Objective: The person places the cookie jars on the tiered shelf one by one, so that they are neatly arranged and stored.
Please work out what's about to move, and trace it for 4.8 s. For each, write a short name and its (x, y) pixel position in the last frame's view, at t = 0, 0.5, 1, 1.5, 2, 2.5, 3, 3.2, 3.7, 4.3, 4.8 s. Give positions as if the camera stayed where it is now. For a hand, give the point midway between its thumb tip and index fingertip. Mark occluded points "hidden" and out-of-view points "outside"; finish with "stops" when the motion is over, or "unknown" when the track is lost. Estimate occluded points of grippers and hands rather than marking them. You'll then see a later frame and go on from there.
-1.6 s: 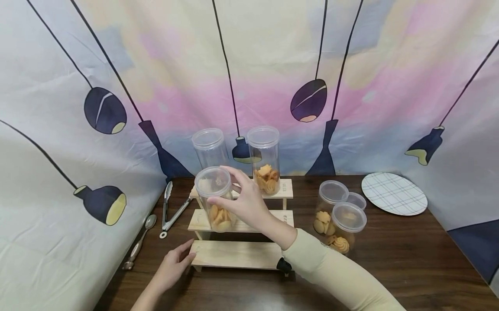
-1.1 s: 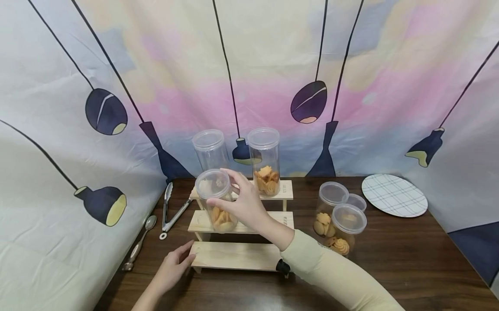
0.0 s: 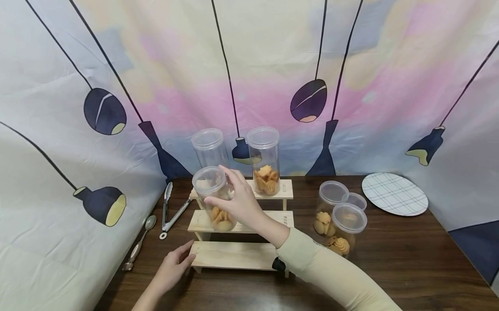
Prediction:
right hand: (205, 182) (206, 181) (210, 181) (212, 188) (227, 202) (269, 207) (289, 218) (301, 217) (337, 211) (346, 214) (343, 215)

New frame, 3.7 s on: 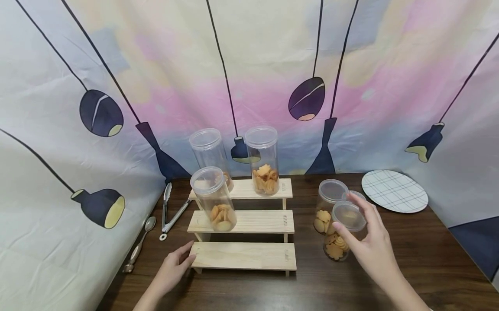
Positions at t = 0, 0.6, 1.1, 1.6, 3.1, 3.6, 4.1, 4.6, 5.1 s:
tall clear jar of swirl cookies: (343, 232) (344, 231) (344, 230) (343, 231) (345, 222) (340, 215) (330, 210) (314, 209) (295, 209)
right hand: (336, 210) (346, 213) (342, 214) (344, 215) (343, 205) (340, 199) (328, 197) (310, 194) (290, 193)

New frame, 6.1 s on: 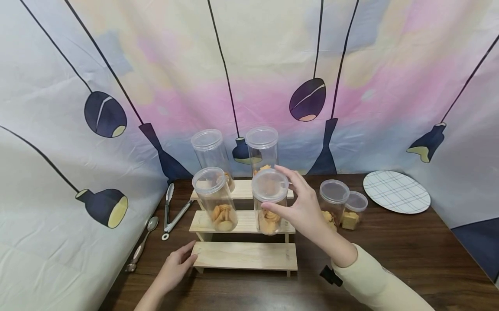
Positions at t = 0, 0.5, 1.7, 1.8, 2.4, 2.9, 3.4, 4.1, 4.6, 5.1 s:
right hand: (262, 186) (259, 185) (258, 181) (258, 181) (284, 174) (309, 177) (325, 182) (332, 190) stops

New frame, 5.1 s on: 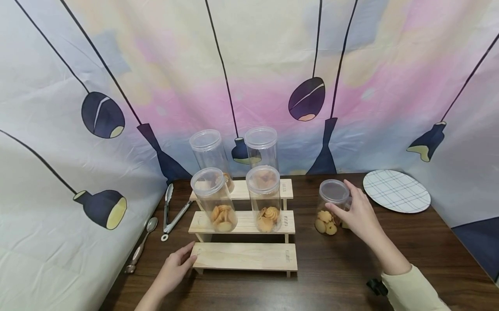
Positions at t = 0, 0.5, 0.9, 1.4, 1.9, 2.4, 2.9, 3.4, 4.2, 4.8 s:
tall clear jar of pale cookies: (331, 207) (330, 207) (330, 208) (331, 209) (331, 209) (332, 208) (333, 211) (330, 215) (319, 227) (295, 238)
right hand: (331, 192) (330, 193) (330, 193) (330, 192) (330, 193) (333, 192) (333, 194) (328, 199) (315, 209) (289, 221)

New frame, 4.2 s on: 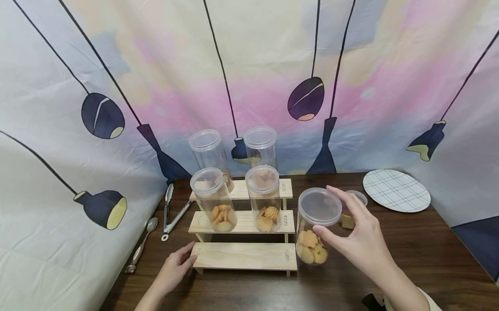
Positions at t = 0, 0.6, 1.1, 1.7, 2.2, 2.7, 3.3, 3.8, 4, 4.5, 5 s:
tall clear jar of pale cookies: (316, 226) (292, 238) (274, 238) (247, 241) (228, 243) (216, 242) stops
right hand: (314, 209) (288, 221) (271, 222) (242, 225) (219, 229) (206, 230) (202, 231) (202, 229) (203, 228) (203, 228) (215, 226)

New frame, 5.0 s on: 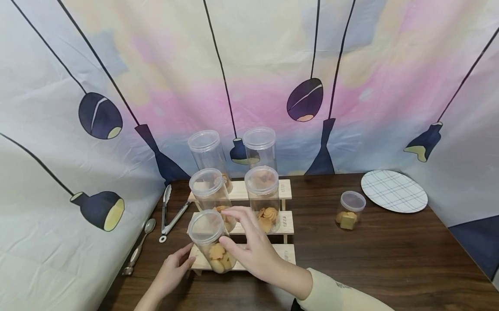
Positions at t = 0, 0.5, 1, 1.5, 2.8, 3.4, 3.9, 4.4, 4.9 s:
short clear jar of square biscuits: (350, 211) (350, 211) (350, 211) (350, 211) (349, 211) (351, 210) (350, 209) (340, 215) (323, 228)
right hand: (214, 227) (246, 234) (311, 200) (340, 187) (347, 198) (347, 199) (346, 199) (335, 206) (316, 218)

